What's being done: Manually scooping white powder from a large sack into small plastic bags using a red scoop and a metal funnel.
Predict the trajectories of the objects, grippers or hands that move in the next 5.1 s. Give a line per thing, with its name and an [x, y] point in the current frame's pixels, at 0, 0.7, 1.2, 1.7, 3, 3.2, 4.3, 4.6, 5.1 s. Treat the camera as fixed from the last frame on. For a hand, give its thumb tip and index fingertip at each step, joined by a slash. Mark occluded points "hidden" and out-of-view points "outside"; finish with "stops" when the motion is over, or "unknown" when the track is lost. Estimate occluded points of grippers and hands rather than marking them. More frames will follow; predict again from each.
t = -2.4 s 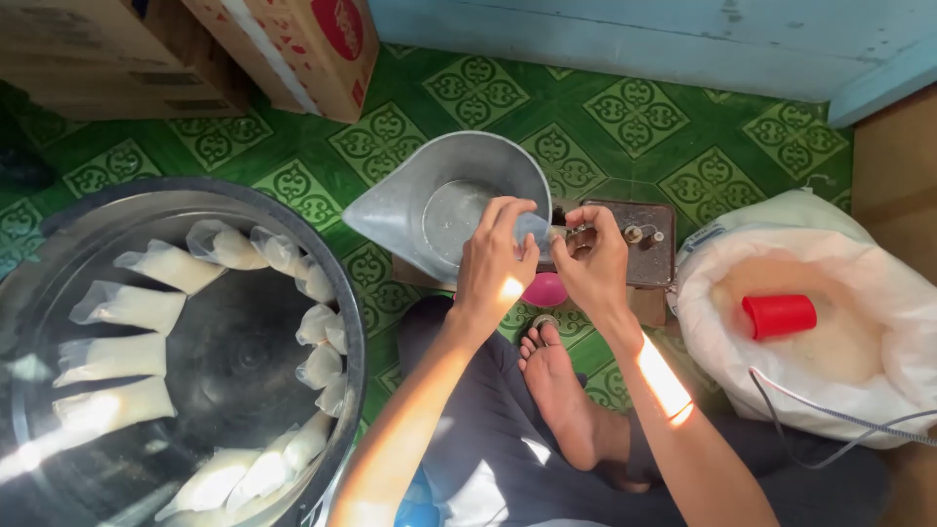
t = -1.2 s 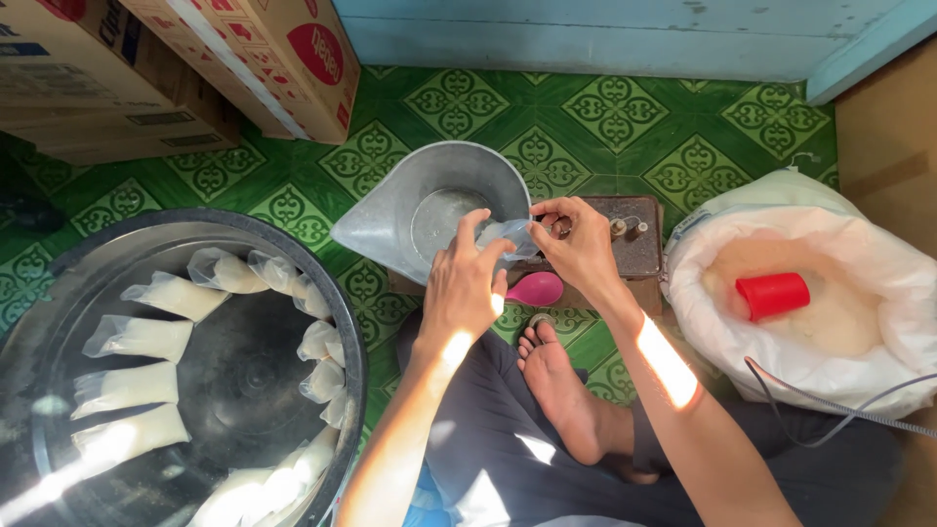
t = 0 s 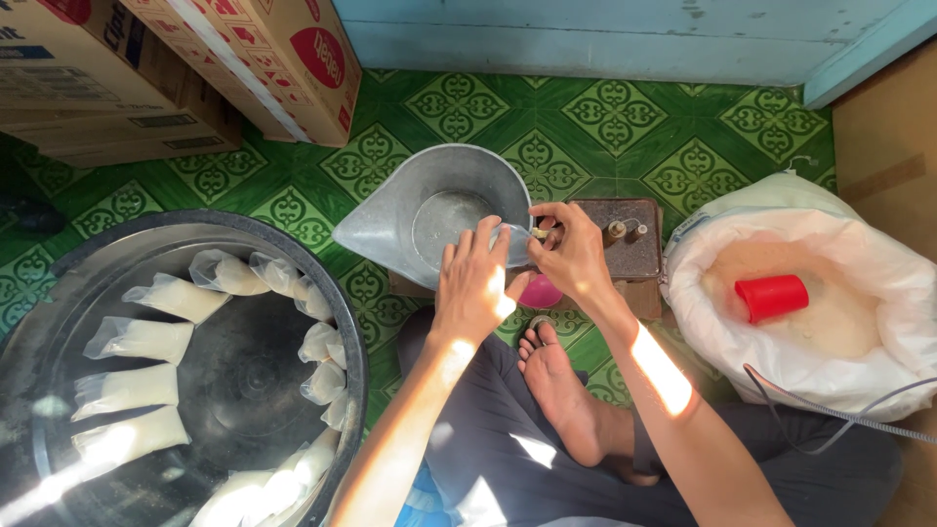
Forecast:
red plastic scoop cup: [770, 297] [770, 297] [770, 297] [770, 297] [770, 297] [771, 298] [785, 298] [801, 303] [731, 282]
small clear plastic bag of powder: [512, 243] [509, 244] [509, 242] [511, 241] [492, 250] stops
left hand: [527, 277]/[506, 235] [497, 275]/[498, 261] [505, 278]/[503, 271] [511, 279]/[510, 271] [592, 379]/[587, 370] [590, 384]/[588, 376] [576, 374]/[583, 366] [566, 370]/[562, 336] [562, 374]/[558, 340]
right hand: [531, 243]/[533, 213] [526, 239]/[526, 216] [536, 232]/[520, 229] [531, 239]/[523, 223] [720, 275]/[728, 261] [784, 295]/[802, 295] [812, 310]/[841, 300] [836, 321]/[860, 308] [760, 303]/[782, 284]

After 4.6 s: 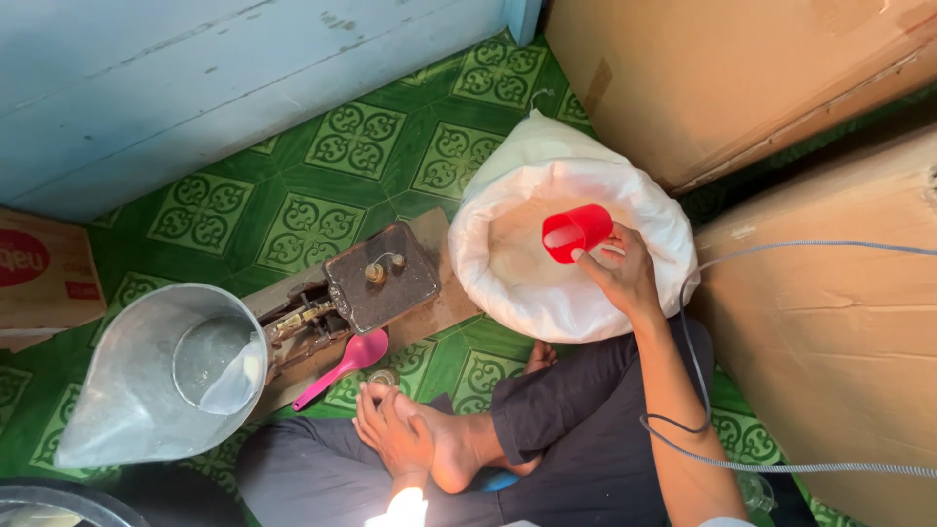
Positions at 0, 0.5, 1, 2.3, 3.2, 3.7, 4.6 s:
red plastic scoop cup: [577, 233] [503, 255] [328, 301] [243, 337] [534, 232] [542, 253] [559, 247]
left hand: [414, 418]/[393, 389] [414, 421]/[395, 392] [404, 421]/[379, 399] [398, 422]/[377, 401] [416, 421]/[393, 395] stops
right hand: [581, 257]/[602, 227] [501, 289]/[519, 252] [291, 385]/[304, 298] [203, 440]/[169, 347] [513, 264]/[547, 235] [524, 284]/[557, 244] [557, 271]/[576, 243]

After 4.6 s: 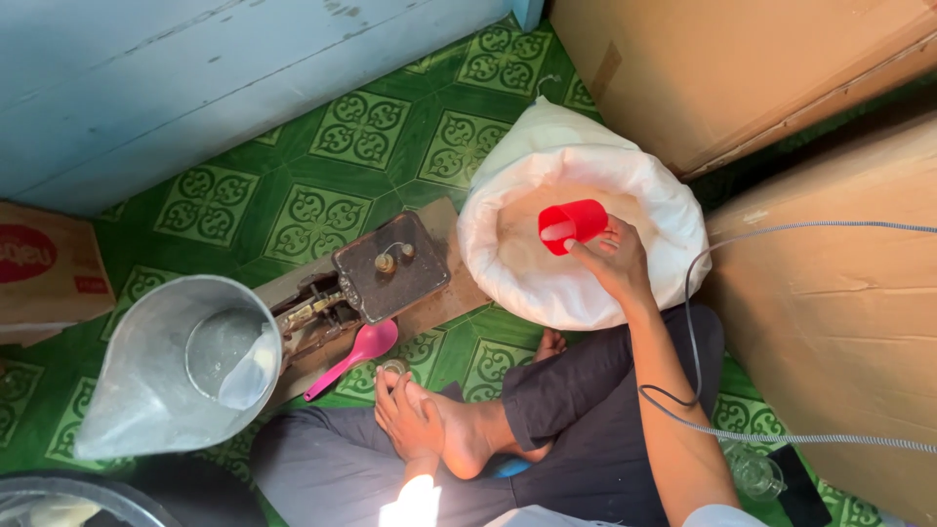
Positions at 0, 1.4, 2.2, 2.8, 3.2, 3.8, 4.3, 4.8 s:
red plastic scoop cup: [572, 225] [228, 348] [210, 362] [210, 360] [265, 316] [449, 248] [565, 225] [540, 237]
right hand: [574, 248]/[592, 220] [242, 409]/[216, 315] [236, 416]/[177, 332] [230, 418]/[182, 330] [273, 373]/[272, 284] [445, 280]/[475, 235] [549, 258]/[589, 214] [526, 264]/[558, 221]

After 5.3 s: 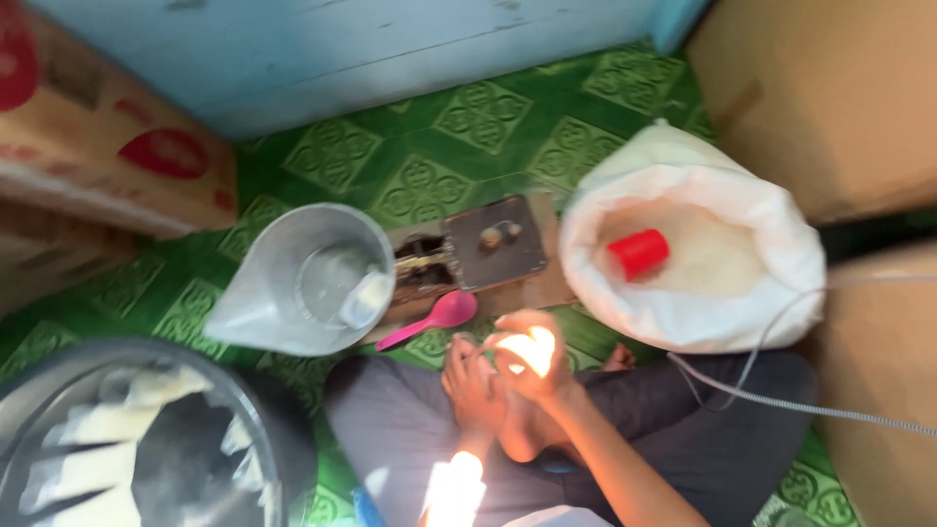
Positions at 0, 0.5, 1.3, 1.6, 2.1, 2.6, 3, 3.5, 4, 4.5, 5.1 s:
small clear plastic bag of powder: [366, 297] [366, 297] [334, 288] [408, 316] [542, 377] [543, 361] [536, 367] [530, 377] [531, 371] [531, 371] [536, 376]
left hand: [493, 369]/[481, 350] [487, 371]/[471, 349] [488, 369]/[474, 347] [484, 367]/[472, 347] [490, 342]/[482, 350] [519, 326]/[538, 329] [516, 330]/[534, 332] [514, 332]/[537, 337] [517, 333]/[538, 339] [517, 332]/[538, 340] [520, 332]/[479, 339]
right hand: [498, 344]/[498, 339] [392, 292]/[370, 278] [331, 283]/[323, 291] [421, 329]/[416, 342] [555, 393]/[558, 402] [552, 379]/[557, 344] [545, 357]/[536, 348] [527, 366]/[520, 344] [530, 365]/[525, 351] stops

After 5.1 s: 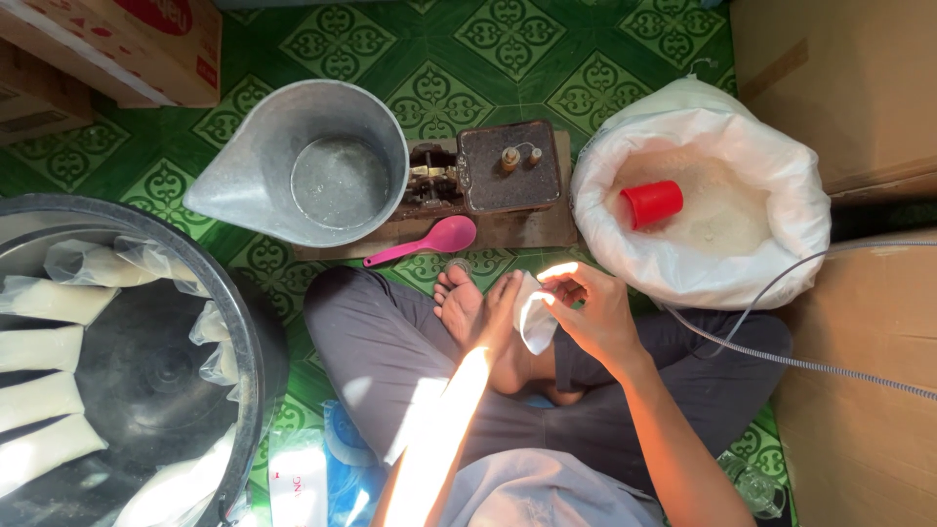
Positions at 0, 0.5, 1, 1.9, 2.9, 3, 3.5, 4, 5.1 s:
small clear plastic bag of powder: [534, 315] [538, 291] [535, 286] [462, 271] [398, 169] [402, 167] [397, 162] [417, 180] [387, 169]
left hand: [528, 267]/[480, 272] [542, 305]/[525, 300] [474, 297]/[456, 287] [438, 278]/[441, 234] [365, 177]/[375, 163] [370, 175]/[378, 167] [373, 141]/[381, 121] [395, 137]/[401, 137] [397, 207]/[392, 194]
right hand: [545, 294]/[544, 282] [553, 284]/[555, 273] [538, 283]/[540, 272] [460, 356]/[501, 297] [416, 315]/[436, 280] stops

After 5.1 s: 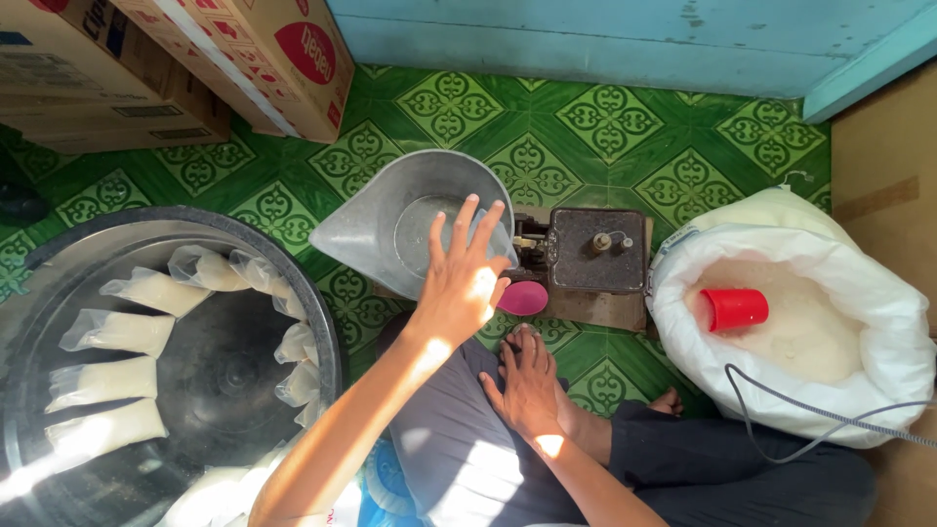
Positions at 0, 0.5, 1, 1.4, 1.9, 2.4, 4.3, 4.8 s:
small clear plastic bag of powder: [501, 244] [499, 246] [497, 256] [498, 258] [495, 258] [487, 262] stops
left hand: [504, 282]/[500, 268] [479, 269]/[473, 271] [479, 284]/[468, 279] [492, 285]/[478, 281] [483, 284]/[469, 280] [521, 291]/[478, 268] unknown
right hand: [484, 376]/[506, 342] [484, 377]/[507, 343] [484, 377]/[506, 343] [484, 378]/[507, 343] [484, 377]/[507, 343] [484, 377]/[508, 343] [665, 404]/[675, 401] [556, 392]/[565, 385]

